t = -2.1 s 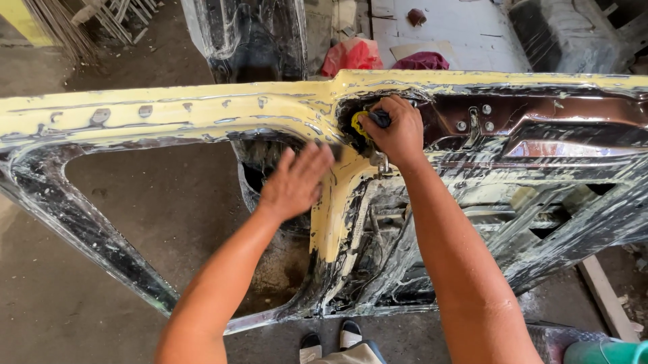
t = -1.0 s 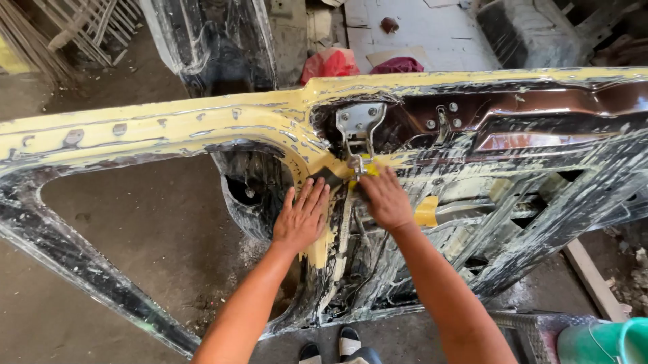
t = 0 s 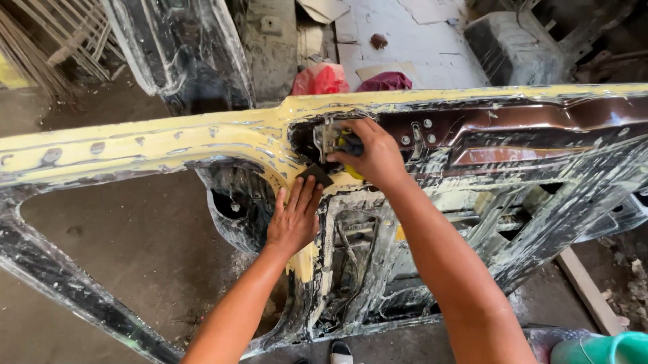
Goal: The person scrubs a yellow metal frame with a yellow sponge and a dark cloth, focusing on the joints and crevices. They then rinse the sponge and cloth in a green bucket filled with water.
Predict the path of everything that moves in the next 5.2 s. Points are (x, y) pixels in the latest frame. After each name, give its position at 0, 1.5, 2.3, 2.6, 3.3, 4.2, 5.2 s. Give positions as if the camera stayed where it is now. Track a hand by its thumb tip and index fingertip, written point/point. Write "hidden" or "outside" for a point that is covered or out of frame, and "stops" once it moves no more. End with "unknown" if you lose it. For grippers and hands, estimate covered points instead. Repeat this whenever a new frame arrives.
dark grey sandpaper piece: (315, 178) (306, 174) (305, 184) (352, 174) (334, 176) (364, 180) (373, 173)
yellow sponge bunched with dark cloth: (350, 152) (372, 132) (369, 139) (370, 137) (366, 137) (361, 135) (374, 124)
left hand: (315, 216)/(317, 184) (337, 205)/(317, 177) (334, 216)/(323, 187) (366, 214)/(360, 182) (362, 214)/(346, 180) (383, 213)/(371, 183) (383, 214)/(383, 181)
right hand: (332, 153)/(343, 125) (357, 120)/(372, 113) (354, 122)/(369, 116) (355, 124)/(369, 118) (352, 123)/(366, 118) (344, 125)/(359, 116) (365, 123)/(376, 108)

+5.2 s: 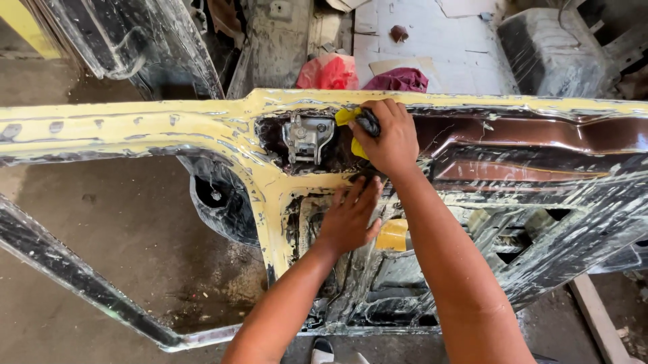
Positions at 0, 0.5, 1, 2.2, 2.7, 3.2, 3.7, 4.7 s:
dark grey sandpaper piece: (369, 177) (363, 182) (290, 171) (302, 182) (323, 180) (330, 182) (311, 176) (319, 177)
left hand: (378, 219)/(378, 186) (375, 221)/(373, 186) (316, 209)/(303, 174) (300, 196)/(297, 179) (320, 188)/(321, 173) (328, 190)/(325, 177) (313, 186)/(309, 173) (309, 188)/(317, 171)

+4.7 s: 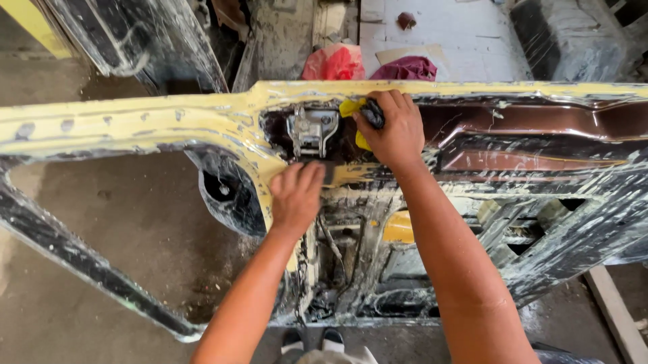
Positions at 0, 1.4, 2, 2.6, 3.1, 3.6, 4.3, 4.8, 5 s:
dark grey sandpaper piece: (321, 173) (333, 175) (309, 170) (328, 175) (332, 178) (239, 185) (333, 178) (306, 181) (347, 182)
yellow sponge bunched with dark cloth: (366, 116) (362, 116) (363, 116) (361, 119) (356, 116) (280, 180) (367, 117) stops
left hand: (311, 184)/(318, 167) (331, 185)/(330, 168) (309, 184)/(309, 168) (332, 185)/(327, 170) (328, 189)/(333, 177) (242, 192)/(239, 181) (323, 193)/(329, 171) (322, 214)/(319, 183) (363, 214)/(358, 181)
right hand: (355, 117)/(368, 102) (354, 115)/(367, 100) (355, 115)/(368, 101) (353, 117)/(366, 103) (351, 118)/(362, 101) (271, 185)/(273, 177) (359, 109)/(373, 99) (366, 106)/(382, 97) (364, 106)/(381, 97)

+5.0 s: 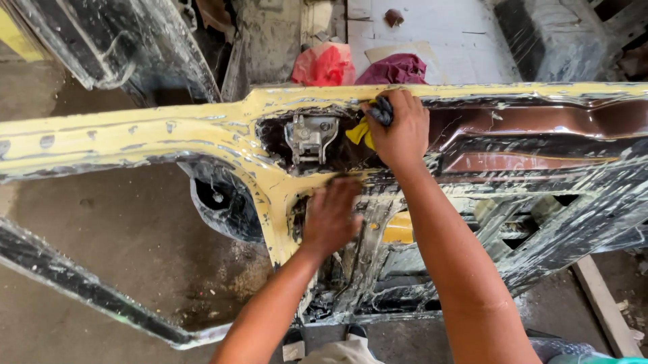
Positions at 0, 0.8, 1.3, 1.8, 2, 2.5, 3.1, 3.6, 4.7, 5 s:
dark grey sandpaper piece: (345, 185) (330, 187) (341, 184) (334, 175) (321, 174) (295, 181) (324, 173) (353, 165) (283, 187) (280, 183)
yellow sponge bunched with dark cloth: (373, 119) (375, 118) (374, 119) (374, 122) (375, 122) (375, 122) (376, 125) (379, 123) (373, 125) (319, 176)
left hand: (363, 217)/(357, 183) (335, 223)/(341, 193) (349, 216)/(347, 183) (353, 214)/(348, 179) (332, 213)/(334, 177) (328, 216)/(317, 181) (353, 208)/(331, 176) (372, 208)/(362, 172) (299, 220)/(293, 187) (297, 219)/(285, 188)
right hand: (366, 108)/(383, 99) (367, 108)/(384, 98) (366, 110)/(384, 101) (367, 111)/(385, 101) (367, 111)/(385, 101) (370, 113)/(386, 101) (369, 113)/(386, 104) (371, 112)/(389, 102) (364, 115)/(383, 104) (308, 172)/(313, 162)

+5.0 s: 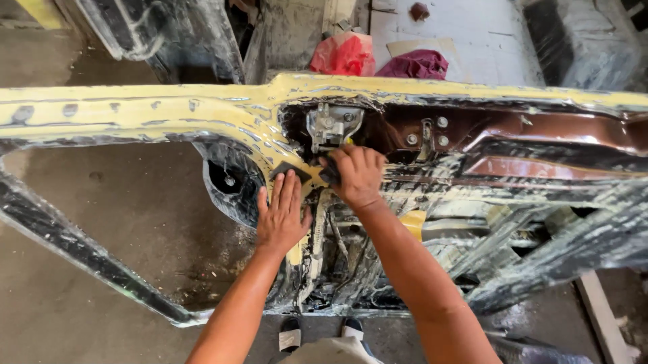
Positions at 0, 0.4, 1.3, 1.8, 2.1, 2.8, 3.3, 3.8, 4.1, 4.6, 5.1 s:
dark grey sandpaper piece: (291, 174) (289, 177) (384, 174) (388, 172) (383, 175) (366, 180) (386, 171) (388, 169) (385, 170) (386, 164) (382, 170)
yellow sponge bunched with dark cloth: (332, 169) (351, 167) (413, 183) (422, 181) (421, 179) (421, 178) (420, 176) (421, 176) (420, 178) stops
left hand: (306, 211)/(296, 179) (314, 210)/(295, 179) (386, 222)/(389, 183) (377, 214)/(392, 183) (378, 218)/(385, 179) (362, 217)/(375, 185) (381, 215)/(388, 177) (381, 216)/(392, 179) (381, 218)/(387, 177) (385, 211)/(387, 173) (379, 214)/(381, 173)
right hand: (321, 164)/(328, 154) (336, 185)/(335, 181) (401, 179)/(408, 172) (409, 176)/(417, 169) (411, 175)/(418, 168) (410, 172)/(418, 165) (409, 174)/(416, 167) stops

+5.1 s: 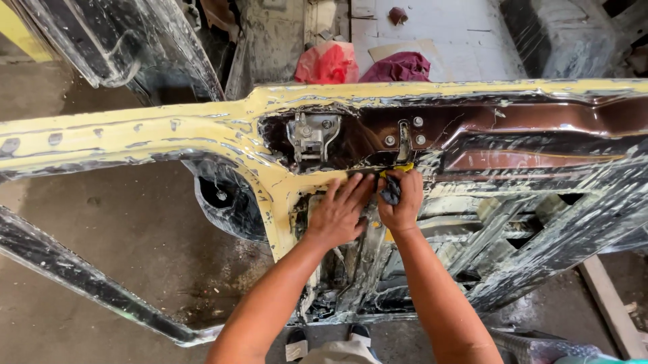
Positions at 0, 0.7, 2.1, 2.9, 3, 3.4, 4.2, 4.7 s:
dark grey sandpaper piece: (362, 177) (279, 175) (261, 148) (245, 138) (175, 121) (196, 117) (269, 146) (192, 120)
yellow sponge bunched with dark cloth: (393, 183) (393, 183) (289, 176) (280, 169) (282, 166) stops
left hand: (362, 220)/(362, 180) (313, 207)/(297, 177) (274, 197)/(268, 149) (264, 183)/(256, 141) (219, 155)/(189, 122) (237, 149)/(207, 117) (274, 206)/(269, 176) (239, 158)/(204, 123)
right hand: (382, 180)/(390, 174) (381, 180)/(389, 174) (273, 176)/(277, 164) (267, 168)/(276, 154) stops

